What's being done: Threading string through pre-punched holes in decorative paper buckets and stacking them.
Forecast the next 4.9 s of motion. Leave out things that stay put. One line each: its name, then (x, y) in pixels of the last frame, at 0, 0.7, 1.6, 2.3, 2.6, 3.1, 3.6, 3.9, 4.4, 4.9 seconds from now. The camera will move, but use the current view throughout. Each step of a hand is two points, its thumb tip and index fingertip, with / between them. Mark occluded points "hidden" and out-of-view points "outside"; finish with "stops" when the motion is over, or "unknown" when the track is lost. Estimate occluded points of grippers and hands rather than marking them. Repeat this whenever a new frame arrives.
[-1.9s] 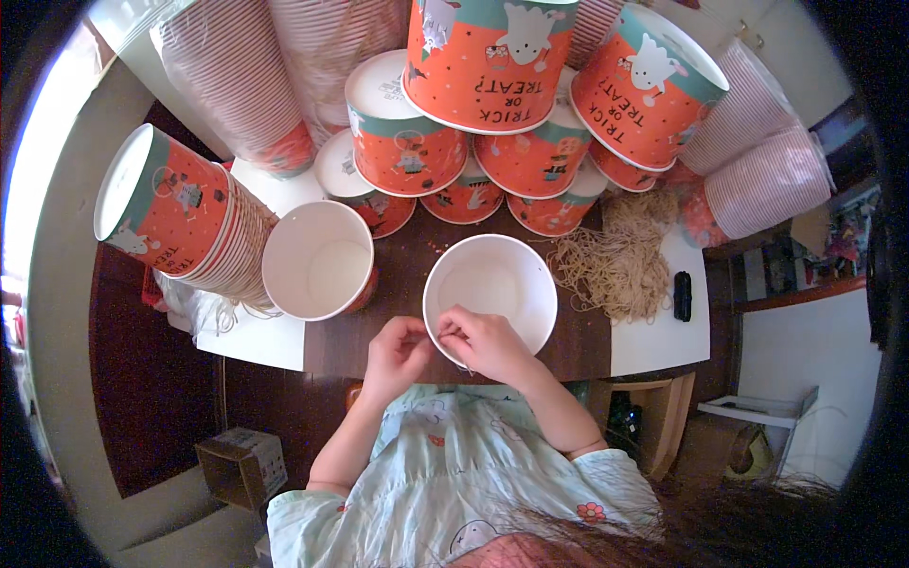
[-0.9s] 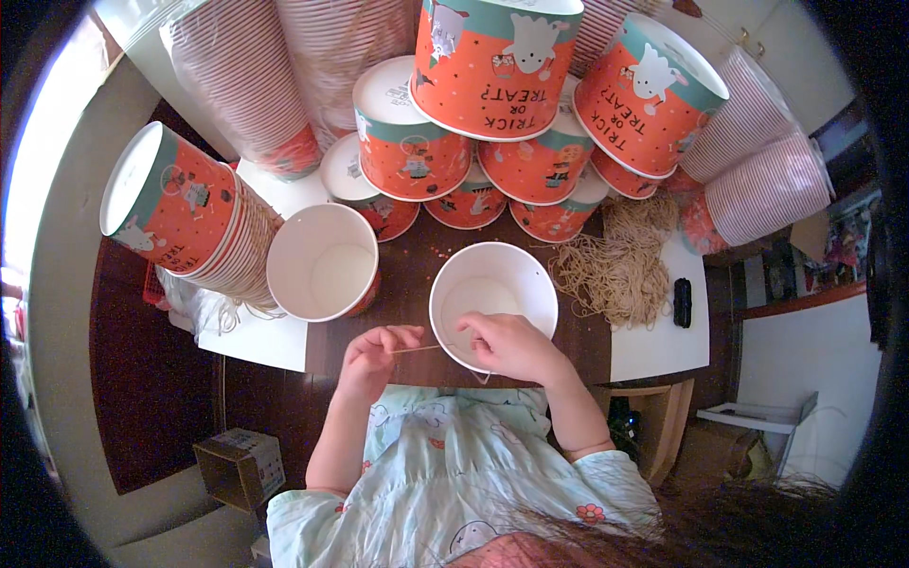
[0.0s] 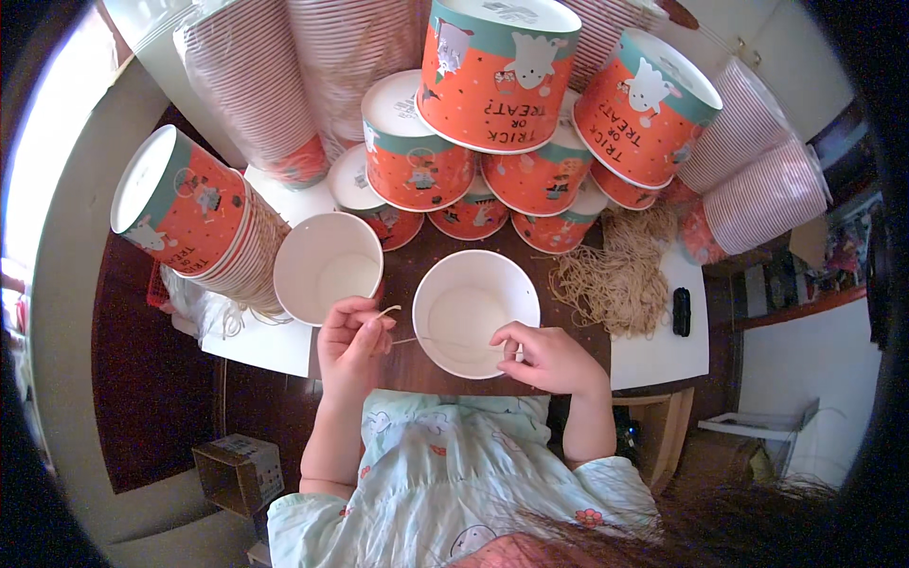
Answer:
piece of twine: (426, 338) (447, 329) (415, 360) (415, 327) (416, 332) (419, 333) (425, 336) (429, 345) stops
left hand: (375, 320)/(372, 305) (437, 335)/(440, 332) (410, 326)/(410, 318) (408, 335)/(401, 291) (411, 350)/(402, 334) (402, 336)/(405, 323) (420, 341)/(422, 335) (420, 344)/(423, 343) (417, 341)/(420, 347) (421, 356)/(425, 343)
right hand: (503, 366)/(497, 344) (470, 330)/(459, 325) (432, 385)/(436, 374) (427, 336)/(430, 329) (431, 332)/(435, 326) (433, 334)/(437, 327) (437, 335)/(439, 328) (440, 342)/(444, 333) (432, 357)/(438, 346) (439, 344)/(445, 338)

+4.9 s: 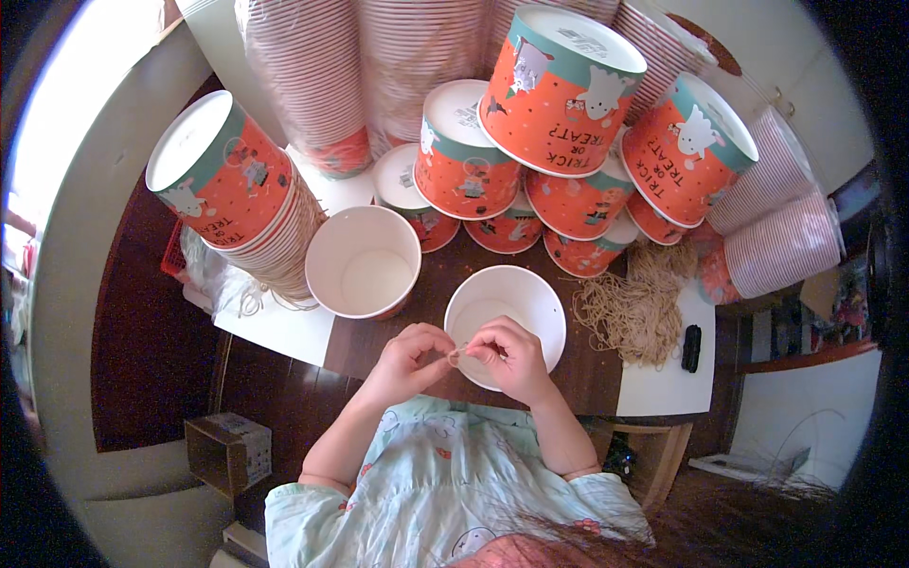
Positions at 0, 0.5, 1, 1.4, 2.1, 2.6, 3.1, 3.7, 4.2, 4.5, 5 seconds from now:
piece of twine: (456, 355) (440, 344) (455, 355) (452, 350) (452, 348) (449, 355) (453, 356) (456, 356) (450, 354) (469, 347) (491, 376)
left hand: (447, 359)/(453, 347) (405, 344)/(403, 341) (447, 362)/(447, 350) (438, 348)/(442, 346) (438, 344)/(440, 339) (443, 360)/(441, 358) (445, 357)/(444, 355) (441, 358)/(443, 350) (443, 361)/(442, 351) (438, 350)/(436, 341) (448, 357)/(446, 350)
right hand: (469, 349)/(475, 344) (460, 348)/(464, 343) (460, 355)/(465, 350) (461, 349)/(464, 346) (456, 349)/(460, 352) (456, 355)/(462, 351) (457, 353)/(462, 350) (461, 351)/(466, 352) (451, 346)/(454, 320) (483, 341)/(476, 313) (548, 393)/(541, 368)

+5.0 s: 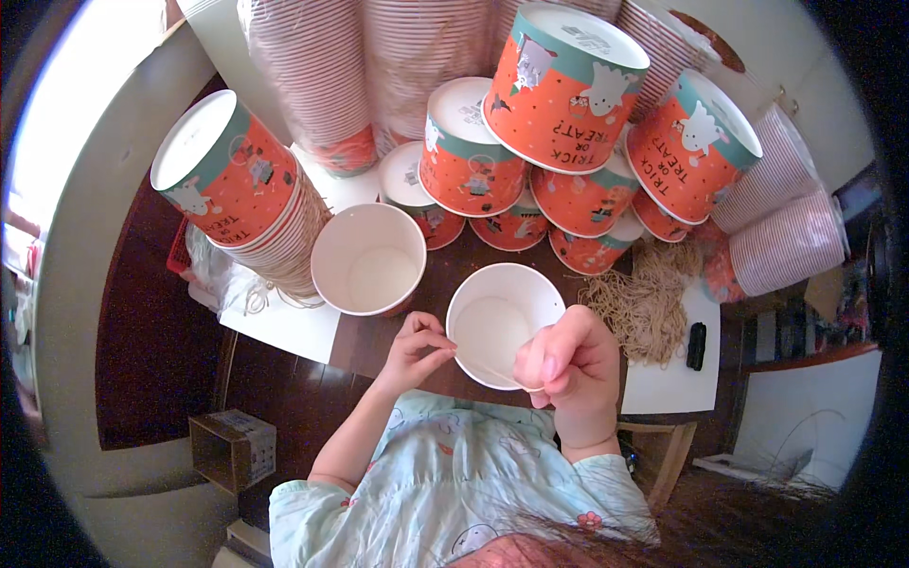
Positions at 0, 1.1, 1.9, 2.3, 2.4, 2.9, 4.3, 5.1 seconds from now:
orange Halloween paper bucket: (507, 325) (512, 325) (529, 339) (530, 337) stops
piece of twine: (497, 373) (511, 371) (576, 336) (566, 354) (569, 349) (562, 352) stops
left hand: (453, 354)/(452, 348) (455, 363)/(449, 359) (501, 319)/(502, 299) (522, 290)/(520, 279) (509, 299)/(504, 291) (481, 349)/(470, 340) (484, 362)/(471, 355) (483, 366)/(473, 356)
right hand: (554, 389)/(546, 365) (593, 363)/(585, 347) (599, 319)/(599, 318) (576, 321)/(574, 315) (570, 320)/(570, 311) (501, 347)/(501, 341) (490, 348)/(492, 342) (488, 347)/(491, 341)

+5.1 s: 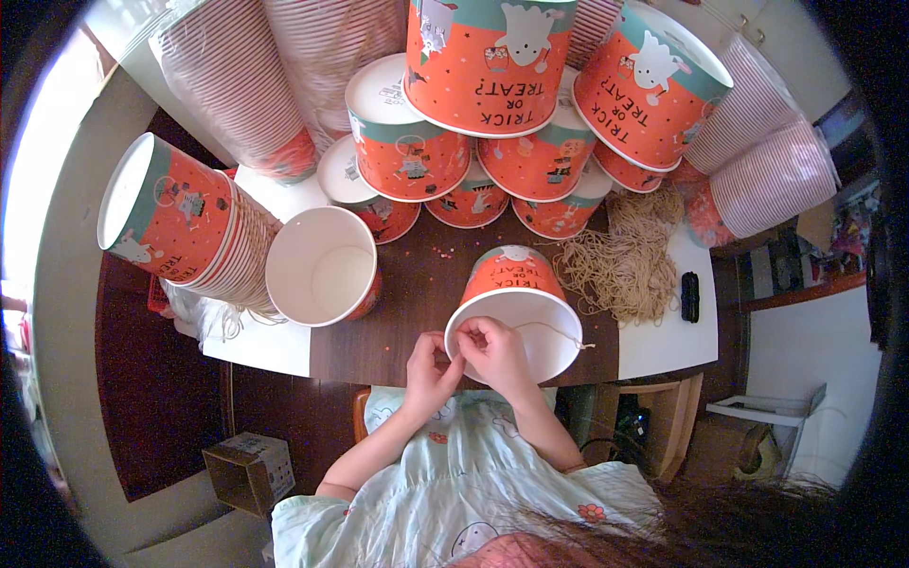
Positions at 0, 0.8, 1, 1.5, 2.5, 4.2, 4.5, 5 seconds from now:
orange Halloween paper bucket: (513, 314) (510, 307) (506, 303) (499, 302) (483, 304) stops
piece of twine: (535, 324) (535, 297) (529, 293) (472, 331) (475, 342) (452, 339) stops
left hand: (462, 354)/(449, 346) (453, 348)/(450, 338) (446, 341)/(446, 337) (427, 326)/(427, 330) (448, 333)/(446, 331) (439, 346)/(442, 335) (446, 347)/(448, 334) (448, 345)/(445, 334)
right hand: (462, 335)/(464, 328) (465, 338)/(464, 331) (463, 335)/(462, 327) (477, 332)/(479, 325) (478, 346)/(478, 339) (460, 341)/(467, 329) stops

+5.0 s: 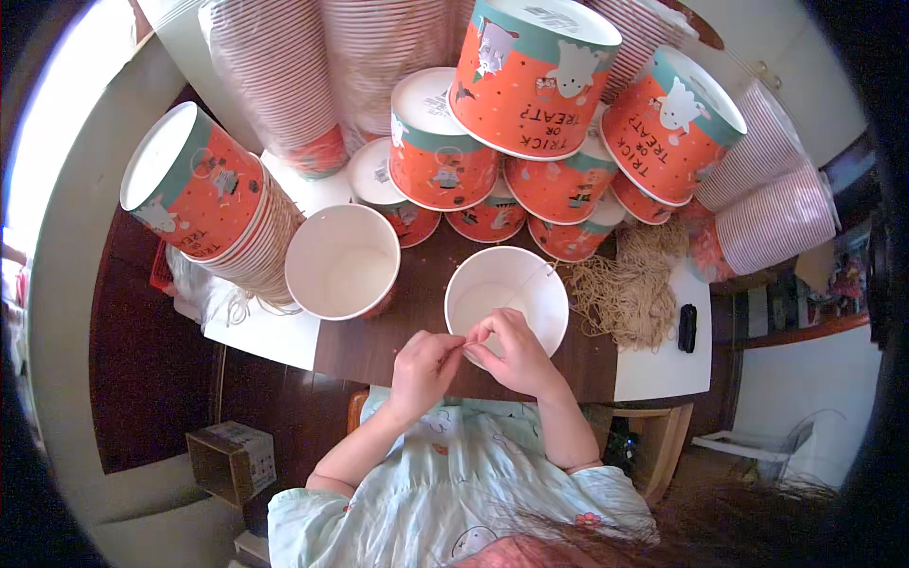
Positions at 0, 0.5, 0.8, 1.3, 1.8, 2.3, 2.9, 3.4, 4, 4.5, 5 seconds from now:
orange Halloween paper bucket: (506, 307) (506, 307) (506, 307) (506, 307) (506, 307) (506, 307) (506, 307) (506, 307) (506, 307) (506, 307) (492, 324)
left hand: (458, 351)/(458, 340) (458, 351)/(458, 350) (453, 348)/(456, 351) (451, 353)/(455, 346) (455, 351)/(452, 348) (459, 352)/(457, 350) (453, 346)/(455, 344) (453, 352)/(450, 346) (446, 361)/(442, 352) (446, 365)/(441, 354) (435, 364)/(435, 358)

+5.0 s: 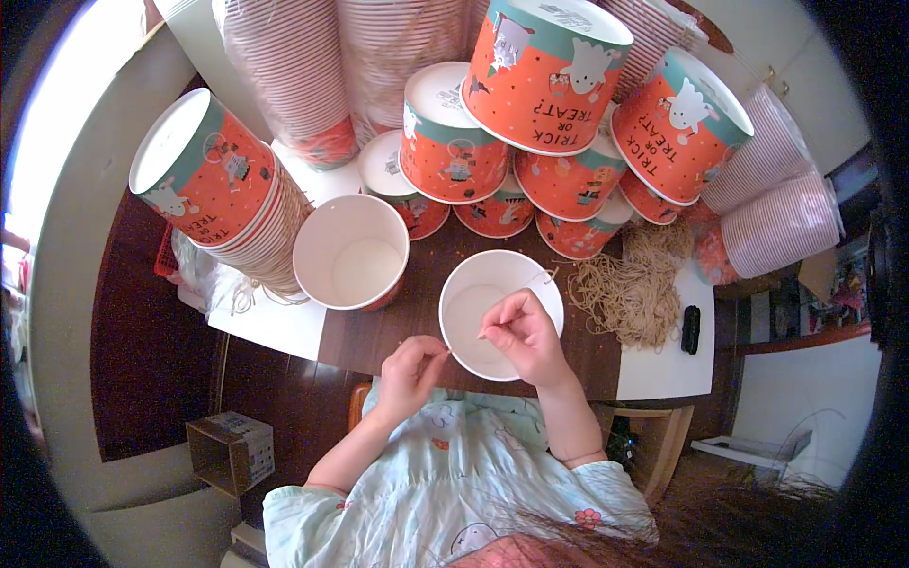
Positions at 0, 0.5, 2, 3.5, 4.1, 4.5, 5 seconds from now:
orange Halloween paper bucket: (501, 315) (514, 327) (117, 112) (200, 165) stops
orange Halloween paper bucket: (351, 253) (351, 253) (351, 253) (409, 328) (474, 352) (498, 345) (503, 342)
piece of twine: (479, 337) (485, 341) (167, 224) hidden hidden hidden hidden
left hand: (440, 356)/(440, 351) (445, 352)/(445, 347) (116, 202)/(112, 212) (333, 301)/(312, 263) (413, 306)/(420, 284) (436, 322)/(442, 304) (440, 341)/(440, 302)
right hand: (485, 332)/(501, 320) (481, 346)/(498, 334) (224, 272)/(213, 256) (460, 316)/(453, 293) (526, 386)/(512, 389) (562, 272)/(561, 265) (573, 266)/(574, 262)

